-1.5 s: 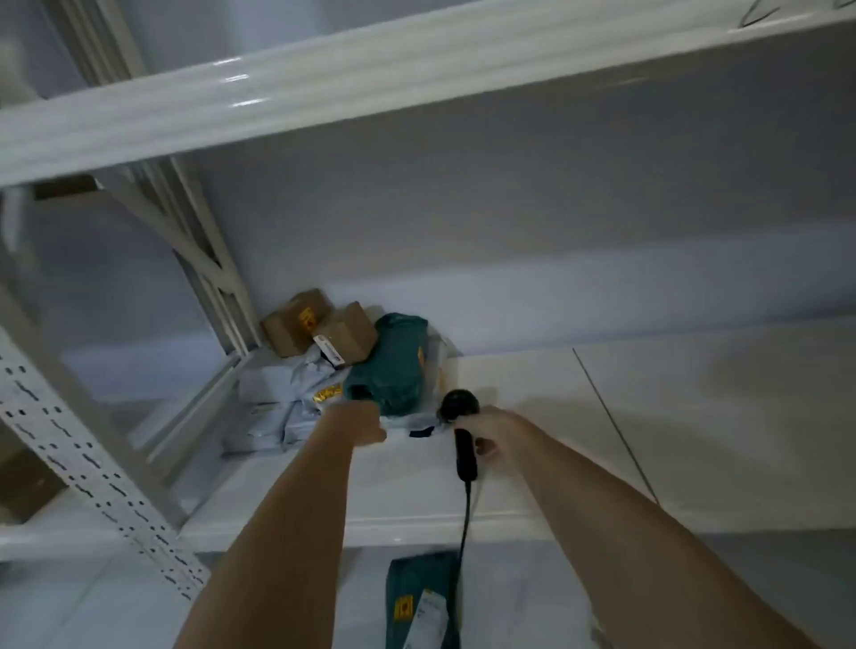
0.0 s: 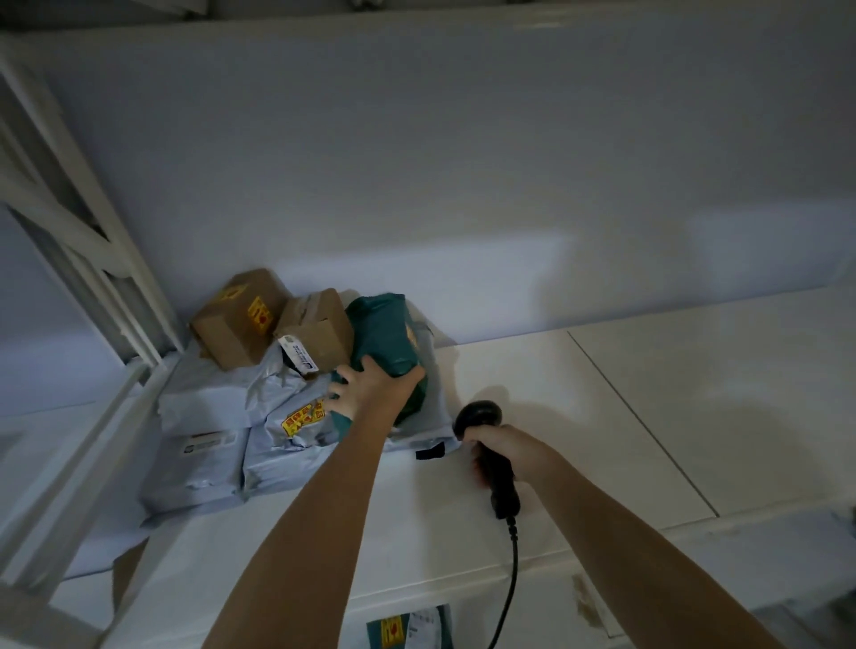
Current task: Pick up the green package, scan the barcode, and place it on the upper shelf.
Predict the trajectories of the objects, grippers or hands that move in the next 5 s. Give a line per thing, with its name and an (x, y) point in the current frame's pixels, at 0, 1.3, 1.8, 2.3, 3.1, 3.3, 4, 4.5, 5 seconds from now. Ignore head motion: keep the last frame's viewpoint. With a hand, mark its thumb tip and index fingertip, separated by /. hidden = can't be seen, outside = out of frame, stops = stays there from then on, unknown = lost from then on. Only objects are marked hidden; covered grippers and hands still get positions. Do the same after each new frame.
green plastic mailer package: (383, 355) (401, 348) (465, 386) (514, 372) (519, 385) (519, 381) (491, 430) (480, 474) (564, 497)
black handheld barcode scanner: (490, 452) (496, 453) (604, 427) (695, 406) (676, 410) (674, 419) (573, 428) (562, 429) (564, 435)
left hand: (420, 368)/(364, 361) (377, 337)/(350, 311) (457, 418)/(441, 405) (517, 428)/(487, 397) (523, 444)/(490, 408) (522, 441)/(489, 406) (477, 470)/(457, 451) (448, 509)/(435, 501) (543, 542)/(499, 489)
right hand: (460, 443)/(467, 452) (466, 445)/(474, 455) (573, 427)/(583, 431) (657, 412)/(680, 431) (637, 420)/(671, 439) (634, 427)/(667, 452) (555, 417)/(565, 434) (555, 413)/(574, 408) (646, 506)/(617, 425)

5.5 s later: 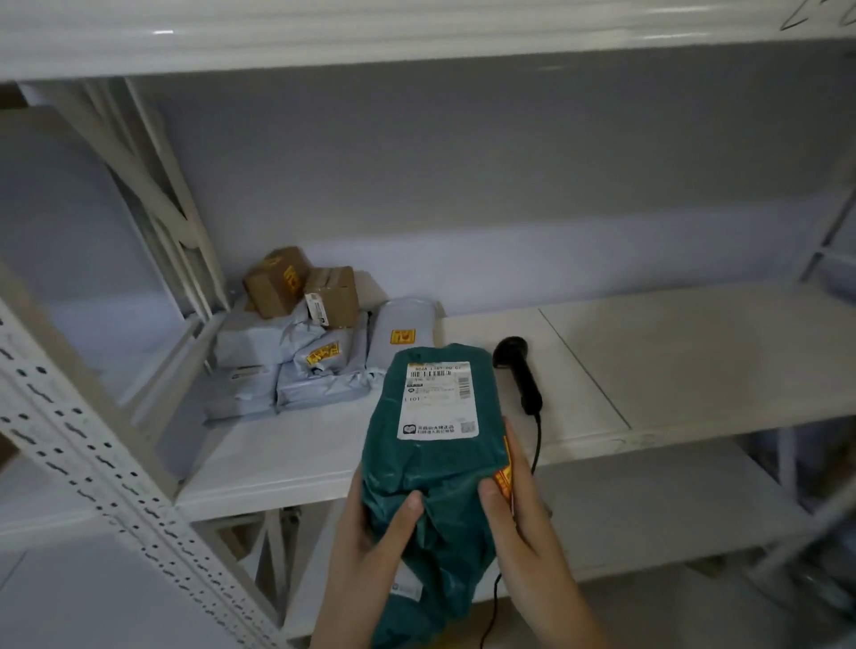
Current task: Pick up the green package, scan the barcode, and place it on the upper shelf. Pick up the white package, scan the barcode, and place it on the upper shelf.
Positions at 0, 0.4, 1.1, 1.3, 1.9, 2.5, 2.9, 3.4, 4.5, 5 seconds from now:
green plastic mailer package: (435, 468) (396, 505) outside outside outside outside outside outside hidden hidden
left hand: (422, 497)/(391, 437) (377, 585)/(316, 510) unknown
right hand: (478, 481)/(498, 409) (453, 586)/(478, 456) unknown

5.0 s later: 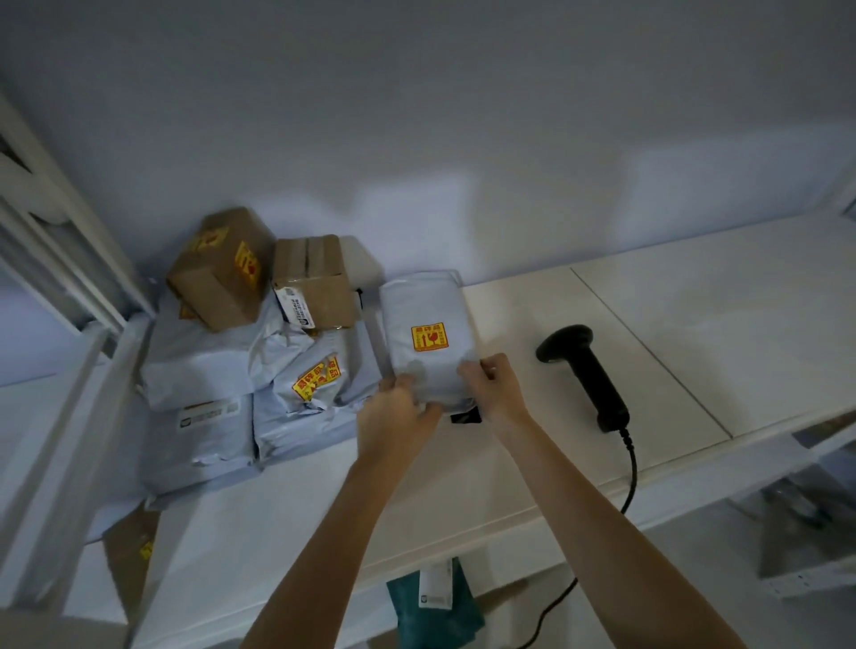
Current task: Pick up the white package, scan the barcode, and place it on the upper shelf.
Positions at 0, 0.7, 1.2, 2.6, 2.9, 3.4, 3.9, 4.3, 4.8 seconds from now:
black handheld barcode scanner: (587, 373) (587, 373) (587, 373) (588, 374) (609, 366) (594, 347) (587, 364) (601, 352) (546, 378)
white plastic mailer package: (428, 339) (443, 329) (448, 325) (514, 343) (504, 337) (486, 312) (481, 319) (486, 358) (489, 360)
left hand: (428, 400)/(411, 378) (452, 352)/(425, 357) (459, 316)/(432, 299) (505, 376)/(490, 367) (500, 373)/(476, 363) (529, 370)/(501, 359) (526, 384)/(497, 371) (481, 370)/(451, 374) (443, 349)/(424, 355)
right hand: (460, 367)/(473, 371) (452, 361)/(474, 359) (479, 375)/(484, 359) (569, 368)/(581, 380) (591, 370)/(596, 369) (567, 358)/(579, 365) (561, 378)/(572, 386) (580, 335)/(587, 343) (520, 364)/(545, 380)

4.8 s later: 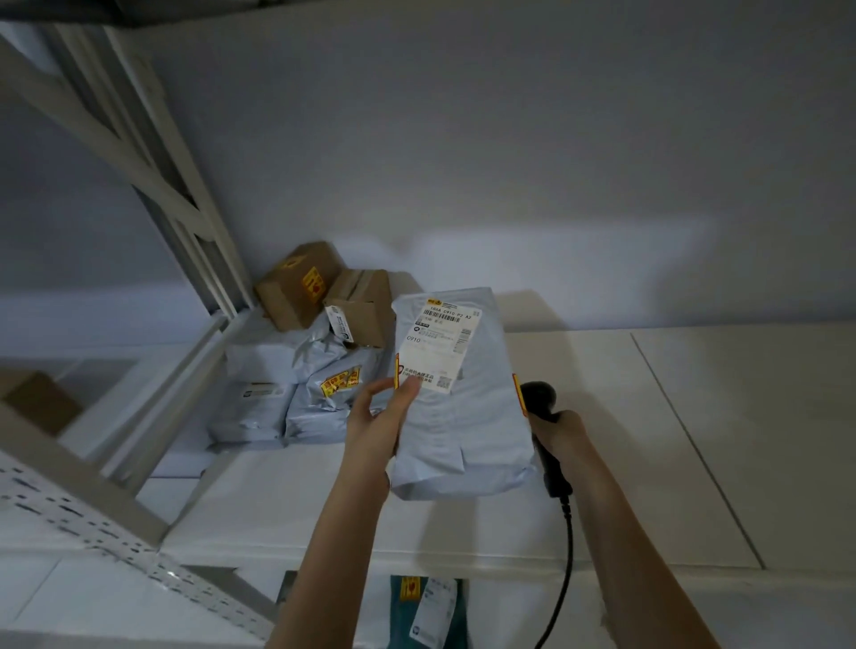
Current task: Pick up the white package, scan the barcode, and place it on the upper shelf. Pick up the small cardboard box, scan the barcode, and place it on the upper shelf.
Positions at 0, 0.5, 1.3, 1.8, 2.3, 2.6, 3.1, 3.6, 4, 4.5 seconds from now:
white plastic mailer package: (455, 395) (449, 398) outside hidden hidden outside hidden outside outside hidden
left hand: (414, 376)/(400, 378) (395, 375)/(394, 391) unknown
right hand: (521, 414)/(539, 435) (489, 442)/(498, 360) unknown

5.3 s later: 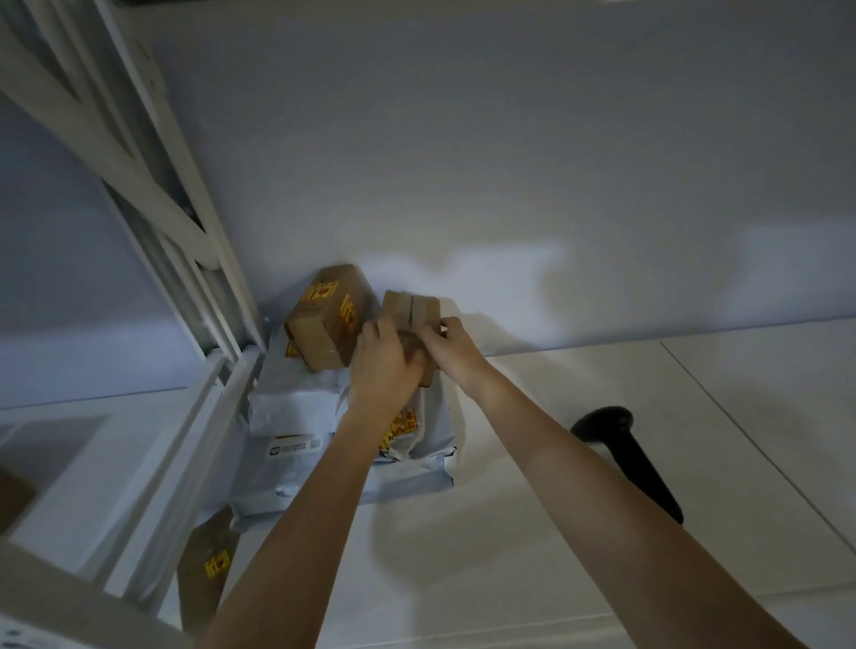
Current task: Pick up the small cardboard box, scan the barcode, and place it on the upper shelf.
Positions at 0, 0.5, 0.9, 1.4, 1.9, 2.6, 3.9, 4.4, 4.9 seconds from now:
black handheld barcode scanner: (629, 458) (629, 458) (629, 458) (629, 458) (637, 462) (687, 421) (592, 449) (604, 459) (604, 459)
small cardboard box with white label: (412, 328) (468, 366) (511, 362) (537, 363) (551, 353) (556, 354) (520, 387) (569, 402) (765, 583)
left hand: (413, 351)/(392, 321) (497, 374)/(475, 342) (478, 360)/(443, 349) (518, 370)/(509, 365) (544, 382)/(506, 356) (553, 385)/(513, 353) (499, 385)/(493, 389) (564, 411)/(521, 383) outside/(585, 484)
right hand: (415, 325)/(432, 326) (459, 322)/(467, 354) (537, 350)/(516, 363) (610, 387)/(623, 383) (616, 465)/(615, 464) (655, 432)/(659, 432) (569, 435)/(577, 453) (603, 438)/(597, 362) outside

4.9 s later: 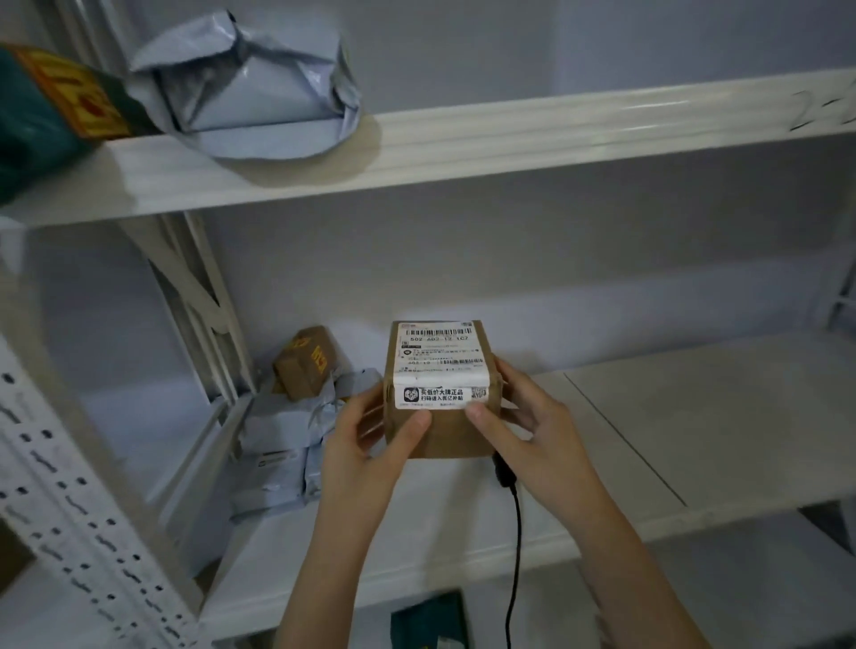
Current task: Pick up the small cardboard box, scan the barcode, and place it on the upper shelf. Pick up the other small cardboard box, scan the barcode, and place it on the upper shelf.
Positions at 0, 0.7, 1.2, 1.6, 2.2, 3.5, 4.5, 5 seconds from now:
small cardboard box with white label: (441, 387) (489, 251) outside (486, 12) (479, 19) hidden hidden hidden
small cardboard box with yellow stickers: (305, 361) (305, 361) (305, 361) (305, 361) (305, 361) (305, 361) (351, 362) (403, 366)
left hand: (429, 418)/(396, 375) (449, 291)/(411, 231) outside outside/(416, 26) (475, 139)/(439, 75) (318, 402)/(275, 375) (356, 402)/(344, 363) (370, 361)/(373, 378)
right hand: (467, 407)/(471, 351) (550, 252)/(541, 171) outside outside (521, 115)/(527, 59) (340, 384)/(350, 378) (347, 345)/(357, 362) (415, 361)/(410, 361)

